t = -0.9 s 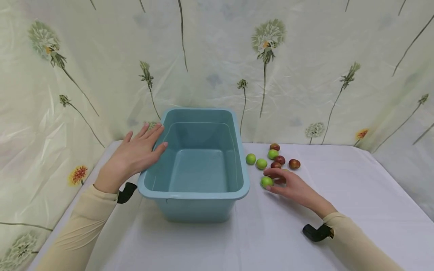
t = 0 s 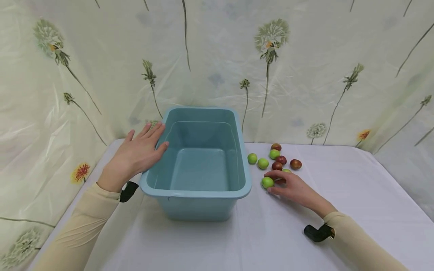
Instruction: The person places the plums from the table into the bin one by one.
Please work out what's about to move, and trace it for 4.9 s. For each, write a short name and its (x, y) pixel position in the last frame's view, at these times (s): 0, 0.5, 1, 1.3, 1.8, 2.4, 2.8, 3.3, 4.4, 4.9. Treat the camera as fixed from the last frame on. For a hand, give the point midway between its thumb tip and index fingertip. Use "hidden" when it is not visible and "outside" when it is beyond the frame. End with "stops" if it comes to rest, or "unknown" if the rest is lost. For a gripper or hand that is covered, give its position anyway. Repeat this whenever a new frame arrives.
green plum: (268, 182) (267, 181) (267, 176) (265, 172) (266, 165) (269, 154) (268, 143) (261, 134) (235, 122) (221, 123)
right hand: (272, 181) (271, 180) (272, 175) (271, 171) (271, 165) (274, 153) (274, 143) (268, 133) (245, 123) (232, 125)

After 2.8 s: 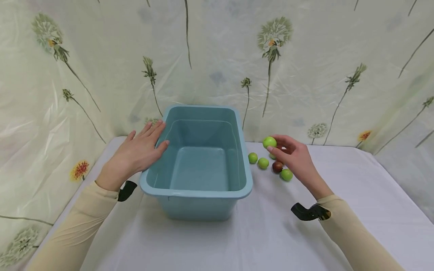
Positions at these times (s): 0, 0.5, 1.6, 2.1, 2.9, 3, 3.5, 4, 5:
green plum: (269, 143) (263, 134) (236, 122) (222, 123) (206, 129) (203, 130) (197, 137) (193, 150) (193, 150)
right hand: (275, 142) (270, 133) (246, 123) (233, 124) (214, 132) (212, 134) (206, 139) (207, 135) (226, 125)

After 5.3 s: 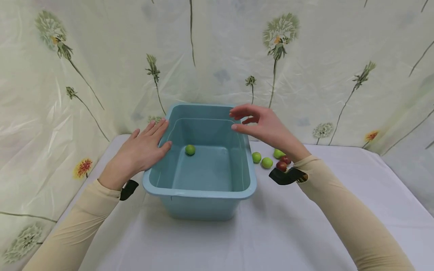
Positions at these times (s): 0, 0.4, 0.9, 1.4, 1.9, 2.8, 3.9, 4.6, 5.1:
green plum: (256, 157) (256, 157) (256, 157) (256, 157) (256, 157) (256, 157) (257, 156) (261, 146) (264, 140)
right hand: (240, 121) (251, 120) (259, 124) (262, 131) (262, 139) (262, 149) (262, 155) (266, 146) (268, 139)

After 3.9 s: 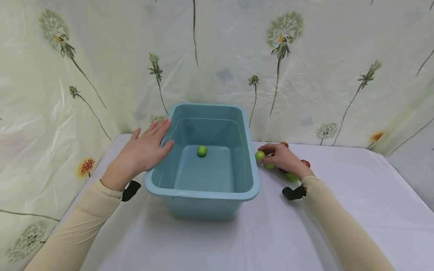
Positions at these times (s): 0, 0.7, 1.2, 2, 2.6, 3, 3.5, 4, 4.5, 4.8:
green plum: (260, 157) (264, 146) (267, 140) (274, 132) (270, 124) (264, 119) (252, 118) (242, 118) (231, 120) (224, 121)
right hand: (265, 155) (268, 146) (271, 139) (279, 131) (276, 123) (269, 119) (259, 118) (249, 118) (238, 121) (231, 123)

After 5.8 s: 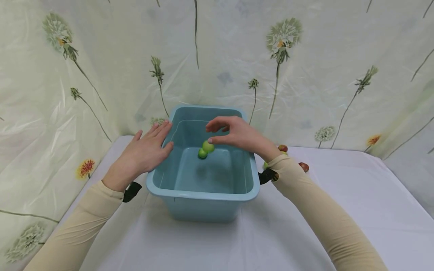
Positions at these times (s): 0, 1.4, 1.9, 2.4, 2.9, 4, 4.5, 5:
green plum: (208, 146) (186, 167) stops
right hand: (216, 136) (239, 126) (253, 125) (266, 127) (271, 132) (276, 153) (275, 159) (275, 163)

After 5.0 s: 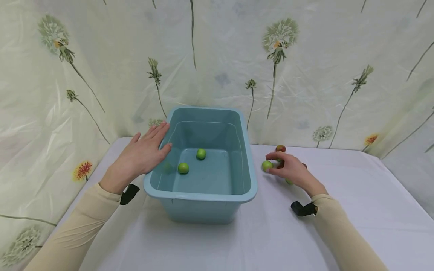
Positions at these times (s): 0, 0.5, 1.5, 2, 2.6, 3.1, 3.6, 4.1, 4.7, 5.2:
green plum: (267, 166) (268, 165) (272, 157) (274, 148) (270, 139) (265, 131) (257, 126) (243, 122) (221, 125) (210, 134)
right hand: (273, 163) (274, 164) (277, 156) (279, 147) (276, 138) (271, 131) (264, 125) (250, 122) (230, 126) (219, 135)

